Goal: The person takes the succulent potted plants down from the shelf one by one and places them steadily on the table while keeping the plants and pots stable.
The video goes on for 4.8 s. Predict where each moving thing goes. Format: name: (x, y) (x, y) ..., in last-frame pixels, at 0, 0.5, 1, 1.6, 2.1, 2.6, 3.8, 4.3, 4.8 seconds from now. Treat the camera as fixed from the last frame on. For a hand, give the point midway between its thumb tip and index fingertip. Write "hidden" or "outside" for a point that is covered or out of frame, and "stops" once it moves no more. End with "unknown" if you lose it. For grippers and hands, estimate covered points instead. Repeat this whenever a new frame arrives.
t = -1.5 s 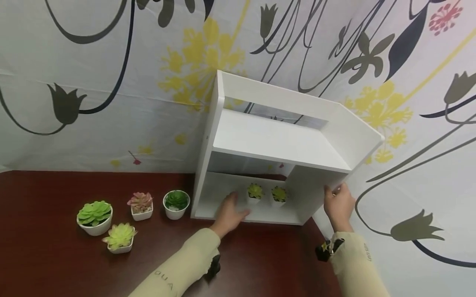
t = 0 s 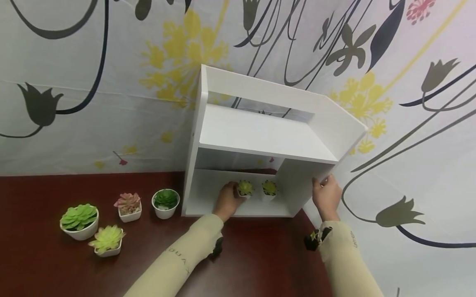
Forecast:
small yellow-green succulent in white pot: (245, 190) (236, 193) (223, 210) (184, 227) (167, 235) (162, 238) stops
left hand: (247, 192) (239, 194) (227, 211) (188, 228) (172, 236) (167, 239) (194, 224) (246, 213) (260, 200)

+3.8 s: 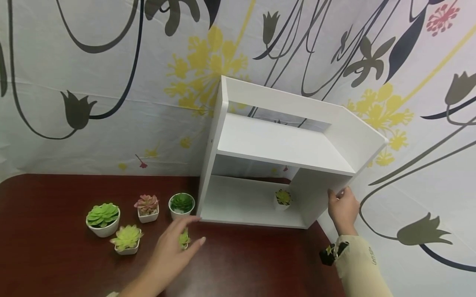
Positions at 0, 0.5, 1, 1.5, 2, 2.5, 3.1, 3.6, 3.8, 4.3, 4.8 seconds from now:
small yellow-green succulent in white pot: (282, 199) (282, 199) (282, 199) (282, 199) (282, 200) (276, 204) (258, 214) (240, 228) (234, 233) (223, 234) hidden
left hand: (209, 228) (259, 221) (273, 209) (283, 203) (286, 202) (280, 205) (262, 215) (243, 229) (238, 233) (227, 233) unknown

